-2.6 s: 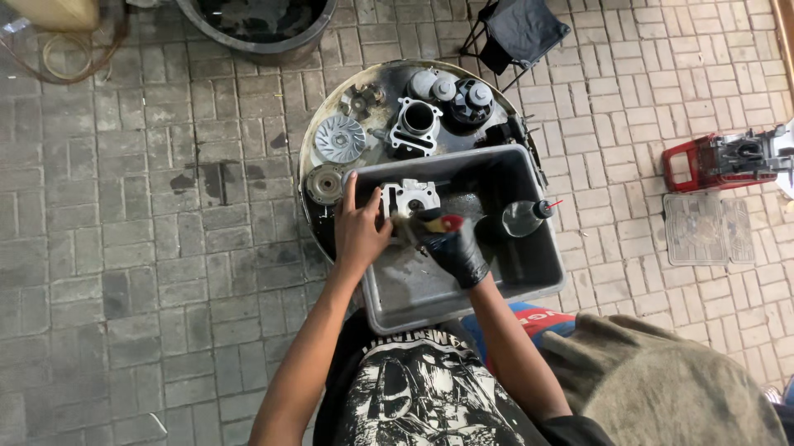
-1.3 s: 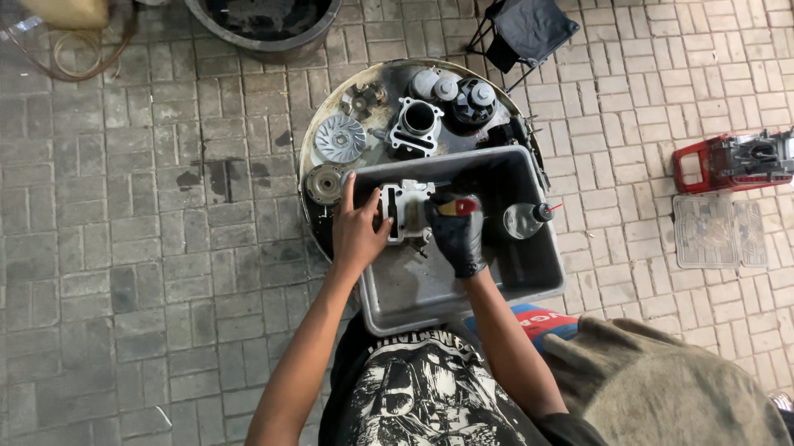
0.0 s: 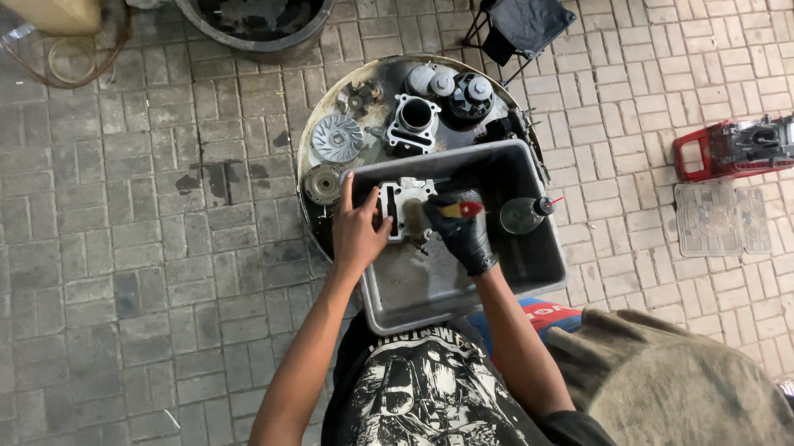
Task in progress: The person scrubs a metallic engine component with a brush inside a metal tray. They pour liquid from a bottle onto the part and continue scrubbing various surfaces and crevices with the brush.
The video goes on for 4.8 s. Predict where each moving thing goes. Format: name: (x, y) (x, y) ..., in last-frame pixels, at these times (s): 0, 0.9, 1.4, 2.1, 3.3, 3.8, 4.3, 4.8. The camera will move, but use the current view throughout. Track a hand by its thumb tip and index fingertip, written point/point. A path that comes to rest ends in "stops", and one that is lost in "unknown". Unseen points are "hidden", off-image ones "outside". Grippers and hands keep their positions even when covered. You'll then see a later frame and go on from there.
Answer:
paintbrush with red-tipped yellow handle: (447, 212) (441, 199) (444, 203) (437, 199) (437, 191) (440, 221) (446, 211) (438, 212)
right hand: (425, 208)/(428, 197) (423, 197)/(427, 180) (436, 200)/(436, 186) (420, 202)/(423, 186) (421, 190)/(417, 181) (433, 223)/(426, 212) (436, 210)/(430, 200) (436, 212)/(428, 208)

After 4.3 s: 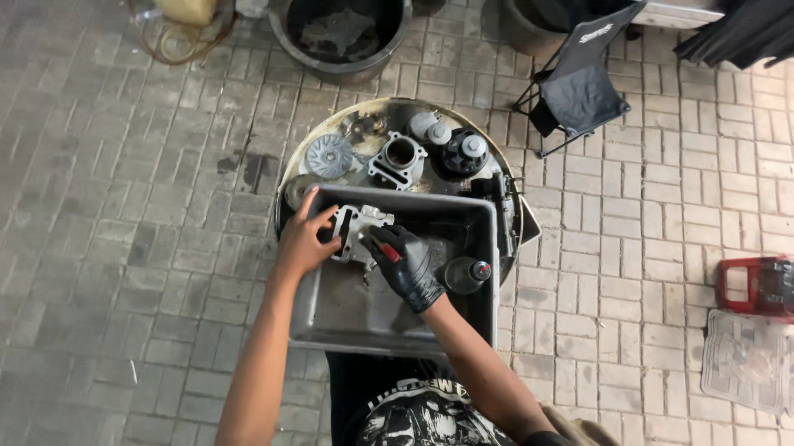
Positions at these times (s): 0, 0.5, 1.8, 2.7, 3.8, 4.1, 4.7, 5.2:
metal engine cylinder head: (360, 235) (362, 234) (360, 240) (364, 241) (371, 245) (370, 242) (354, 255) (361, 247)
paintbrush with red-tipped yellow handle: (378, 244) (372, 243) (397, 248) (378, 274) (419, 283) (417, 282) (407, 268) (380, 268)
left hand: (340, 241)/(338, 210) (341, 239)/(340, 208) (332, 241)/(340, 219) (336, 241)/(340, 222) (335, 275)/(362, 237) (348, 268)/(362, 237) (347, 235)/(365, 219) (366, 211)/(384, 211)
right hand: (368, 240)/(366, 229) (369, 243)/(364, 237) (378, 234)/(392, 233) (358, 262)/(372, 255) (407, 262)/(421, 262) (397, 278)/(405, 270) (380, 258)/(395, 250) (362, 258)/(367, 246)

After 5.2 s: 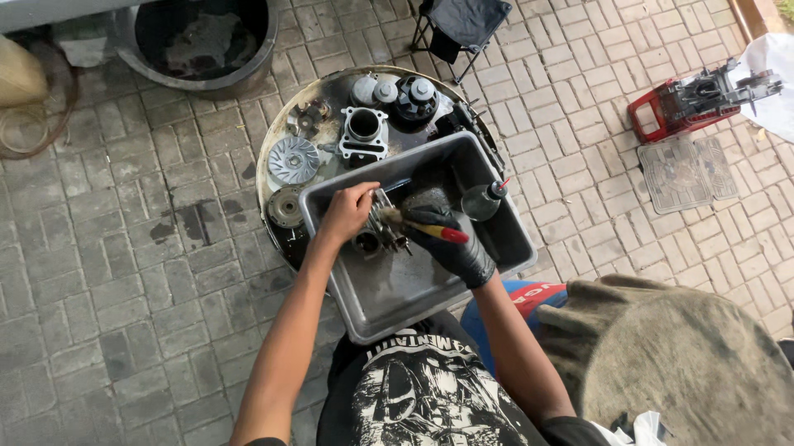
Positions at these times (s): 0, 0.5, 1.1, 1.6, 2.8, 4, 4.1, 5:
paintbrush with red-tipped yellow handle: (424, 228) (425, 192) (425, 198) (433, 198) (427, 227) (529, 237) (560, 235) (572, 176)
clear plastic squirt bottle with red nozzle: (483, 201) (483, 201) (483, 201) (483, 201) (483, 201) (483, 201) (486, 200) (495, 248)
left hand: (369, 191)/(383, 184) (370, 187)/(384, 184) (351, 212)/(357, 190) (352, 217)/(355, 191) (358, 206)/(366, 187) (465, 240)/(456, 214) (489, 243)/(459, 199) (499, 247)/(489, 249)
right hand: (404, 228)/(402, 215) (405, 193)/(413, 177) (422, 190)/(418, 184) (412, 190)/(418, 189) (403, 225)/(407, 213) (501, 239)/(507, 229) (527, 229)/(532, 222) (552, 167)/(547, 160)

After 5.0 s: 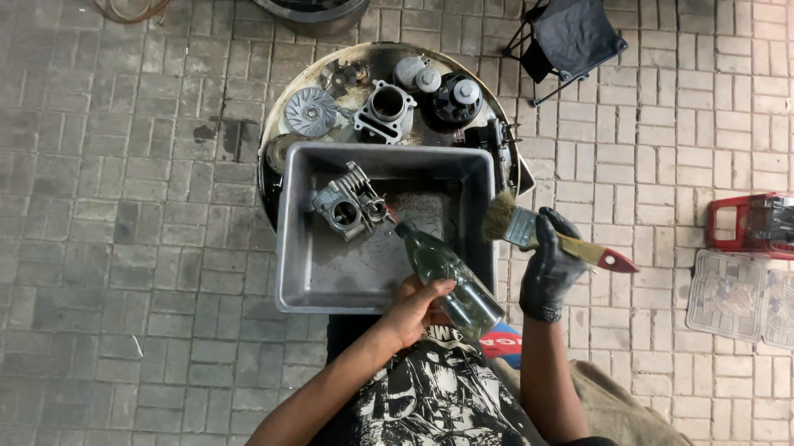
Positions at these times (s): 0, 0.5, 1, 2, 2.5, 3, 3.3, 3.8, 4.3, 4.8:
paintbrush with red-tipped yellow handle: (558, 240) (425, 215) (399, 214) (391, 213) (547, 214) (490, 284) (400, 221) (369, 216) (357, 226) (367, 224)
clear plastic squirt bottle with red nozzle: (447, 278) (440, 310) (434, 318) (432, 318) (456, 252) (463, 243) stops
left hand: (450, 279)/(447, 276) (437, 306)/(438, 308) (425, 310)/(434, 314) (425, 311)/(432, 313) (467, 278)/(449, 235) (441, 279)/(433, 227) (366, 231)/(354, 179) (345, 227)/(363, 174) (336, 219)/(371, 177) (335, 219)/(371, 180)
right hand: (541, 221)/(541, 212) (407, 225)/(407, 202) (387, 222)/(383, 209) (389, 206)/(380, 204) (522, 190)/(535, 187) (463, 261)/(485, 257) (386, 215)/(395, 208) (352, 219)/(360, 206) (344, 226)/(346, 212) (356, 221)/(358, 211)

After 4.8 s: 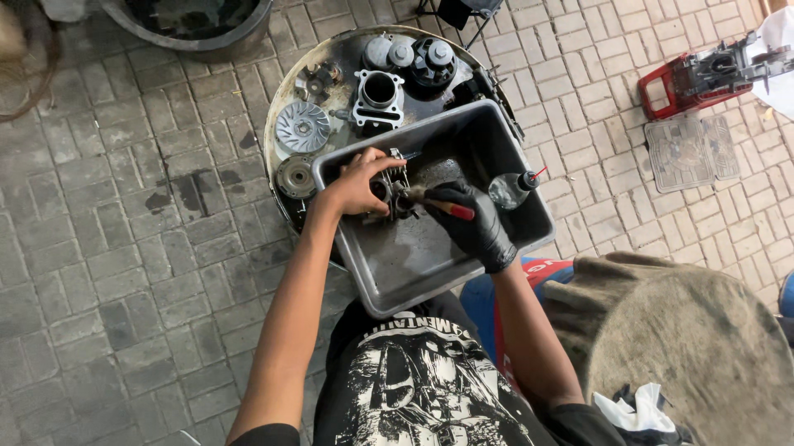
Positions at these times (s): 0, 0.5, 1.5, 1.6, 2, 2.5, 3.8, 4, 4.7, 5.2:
paintbrush with red-tipped yellow handle: (438, 203) (448, 188) (414, 182) (421, 176) (457, 205) (448, 197) (460, 186) (439, 165) (426, 179) (455, 171)
left hand: (388, 216)/(404, 167) (387, 215)/(403, 167) (385, 226)/(400, 166) (383, 227)/(398, 165) (390, 222)/(402, 161) (392, 220)/(400, 160) (392, 220)/(399, 159) (391, 220)/(400, 159) (374, 207)/(359, 169) (404, 218)/(368, 166)
right hand: (427, 205)/(425, 196) (437, 187)/(441, 180) (410, 186)/(415, 174) (413, 179)/(415, 166) (444, 198)/(447, 191) (439, 185)/(443, 181) (451, 177)/(455, 175) (433, 154)/(440, 150) (420, 186)/(426, 182) (433, 171)/(442, 156)

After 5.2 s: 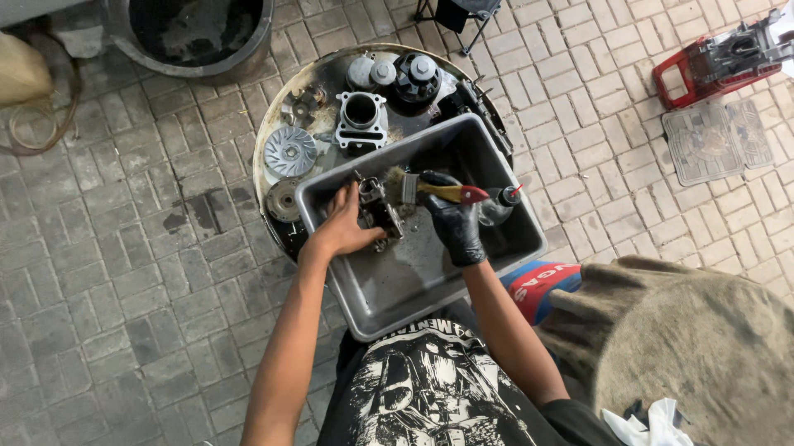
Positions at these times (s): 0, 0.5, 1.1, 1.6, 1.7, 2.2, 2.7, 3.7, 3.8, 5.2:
metal engine cylinder head: (375, 213) (381, 213) (383, 227) (379, 231) (379, 229) (383, 224) (383, 226) (387, 225) stops
paintbrush with red-tipped yellow handle: (437, 191) (426, 213) (410, 210) (402, 234) (399, 237) (397, 236) (410, 216) (424, 188) (428, 178) (400, 194)
left hand: (387, 240)/(353, 189) (375, 215)/(371, 180) (383, 232)/(351, 208) (412, 265)/(355, 222) (409, 268)/(354, 223) (405, 264)/(358, 215) (403, 265)/(357, 211) (411, 264)/(354, 212) (410, 264)/(355, 211) (410, 260)/(361, 200)
right hand: (415, 192)/(422, 176) (408, 221)/(409, 208) (415, 226)/(402, 198) (389, 249)/(383, 225) (388, 253)/(383, 233) (387, 248)/(380, 225) (391, 217)/(391, 206) (412, 191)/(417, 174) (416, 177)/(420, 169) (391, 205)/(389, 192)

